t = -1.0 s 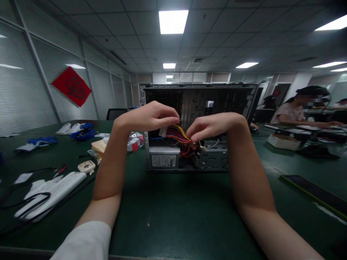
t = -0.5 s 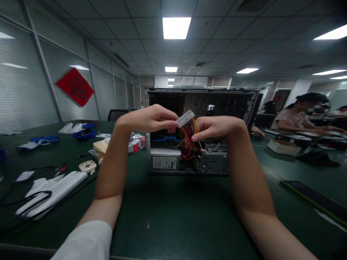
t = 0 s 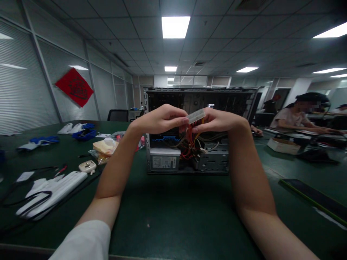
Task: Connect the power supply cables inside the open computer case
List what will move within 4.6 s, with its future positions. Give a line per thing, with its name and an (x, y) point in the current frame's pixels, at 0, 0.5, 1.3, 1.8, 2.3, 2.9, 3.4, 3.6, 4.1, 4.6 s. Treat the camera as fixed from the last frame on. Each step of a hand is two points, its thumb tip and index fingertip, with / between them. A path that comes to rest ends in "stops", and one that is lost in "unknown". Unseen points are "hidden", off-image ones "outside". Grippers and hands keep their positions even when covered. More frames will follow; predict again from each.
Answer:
left hand: (194, 124)/(187, 132) (192, 117)/(188, 131) (192, 118)/(186, 129) (193, 117)/(185, 127) (194, 119)/(182, 129) (194, 132)/(194, 129) (186, 123)/(188, 124) (184, 124)/(186, 125) (190, 127)/(192, 127) (191, 137)/(191, 133)
right hand: (192, 135)/(185, 137) (192, 132)/(189, 135) (191, 134)/(181, 132) (191, 133)/(182, 132) (190, 136)/(187, 136) (190, 131)/(188, 132) (190, 130)/(189, 133) (189, 130)/(189, 134) (190, 129)/(189, 133) (192, 134)/(203, 137)

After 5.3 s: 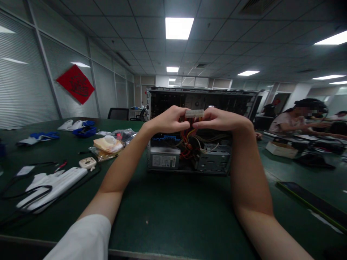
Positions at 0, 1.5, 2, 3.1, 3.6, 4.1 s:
left hand: (188, 126)/(188, 126) (123, 183)/(147, 168) (124, 198)/(138, 185) (149, 176)/(157, 171) (132, 200)/(147, 186) (141, 201)/(157, 189)
right hand: (192, 129)/(202, 134) (166, 126)/(168, 127) (165, 126)/(166, 126) (165, 125)/(164, 125) (166, 125)/(165, 126) (162, 124)/(163, 124)

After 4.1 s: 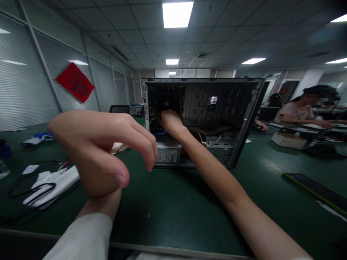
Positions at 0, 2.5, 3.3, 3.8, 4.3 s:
left hand: (134, 198)/(153, 185) (182, 135)/(181, 133) (180, 135)/(181, 132) (176, 134)/(177, 132) unknown
right hand: (162, 118)/(162, 119) (185, 126)/(182, 124) (185, 126)/(182, 124) (183, 125)/(181, 124) (183, 126)/(185, 127)

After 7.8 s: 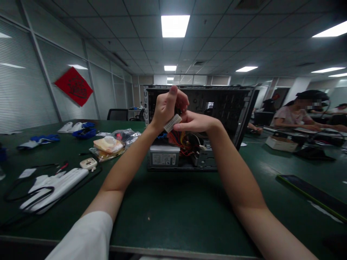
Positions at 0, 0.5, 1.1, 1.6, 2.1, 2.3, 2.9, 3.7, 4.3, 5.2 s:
white power connector with multicolored wire bundle: (174, 126) (169, 130) (166, 131) (186, 117) (202, 110) (201, 110) (199, 110) (198, 109) (202, 109) (204, 113)
left hand: (173, 85)/(187, 105) (170, 81)/(185, 101) (154, 85)/(169, 111) (193, 91)/(192, 86) (194, 119)/(205, 106) (192, 118)/(205, 106) (187, 115)/(206, 103) (193, 117)/(194, 119) (196, 115)/(195, 118) (201, 128)/(200, 126)
right hand: (174, 130)/(170, 140) (167, 133)/(168, 141) (162, 138)/(167, 142) (182, 124)/(182, 131) (198, 115)/(202, 122) (197, 116)/(204, 123) (195, 117)/(207, 125) (196, 115)/(212, 121) (201, 115)/(205, 124) (205, 120)/(206, 125)

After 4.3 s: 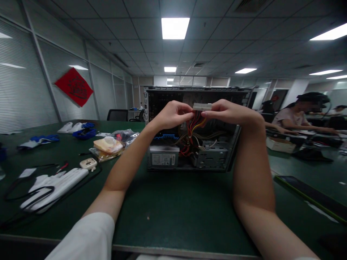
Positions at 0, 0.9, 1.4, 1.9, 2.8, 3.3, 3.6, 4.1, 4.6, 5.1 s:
white power connector with multicolored wire bundle: (201, 110) (203, 114) (203, 111) (199, 117) (199, 117) (199, 116) (199, 116) (198, 115) (197, 115) (195, 117)
left hand: (195, 117)/(194, 119) (200, 128)/(198, 127) (200, 118)/(196, 117) (197, 124)/(197, 127) (193, 126)/(196, 127) (197, 127)/(200, 126) (195, 126)/(197, 126) (198, 124)/(197, 125) (199, 125)/(200, 126) (197, 127)/(194, 128)
right hand: (200, 117)/(204, 125) (203, 121)/(205, 126) (204, 119)/(207, 127) (200, 124)/(209, 129) (199, 125)/(200, 132) (200, 124)/(201, 131) (199, 125)/(199, 132) (199, 124)/(201, 131) (200, 126)/(199, 132) (199, 128)/(199, 134)

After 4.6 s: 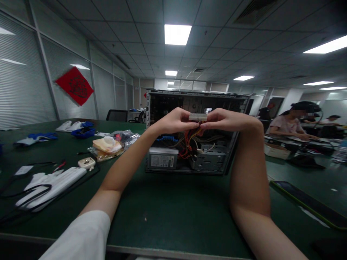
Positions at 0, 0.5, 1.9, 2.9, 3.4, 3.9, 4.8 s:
white power connector with multicolored wire bundle: (197, 119) (195, 120) (190, 117) (191, 119) (190, 121) (177, 129) (181, 128)
left hand: (199, 129)/(199, 129) (196, 130)/(194, 131) (195, 123)/(187, 127) (194, 124)/(188, 127) (193, 114)/(198, 112) (179, 112)/(185, 104) (178, 134)/(185, 123)
right hand: (200, 130)/(198, 135) (198, 132)/(198, 137) (191, 130)/(190, 130) (192, 137)/(191, 140) (186, 127)/(182, 130) (183, 137)/(188, 142) (190, 145)/(190, 146)

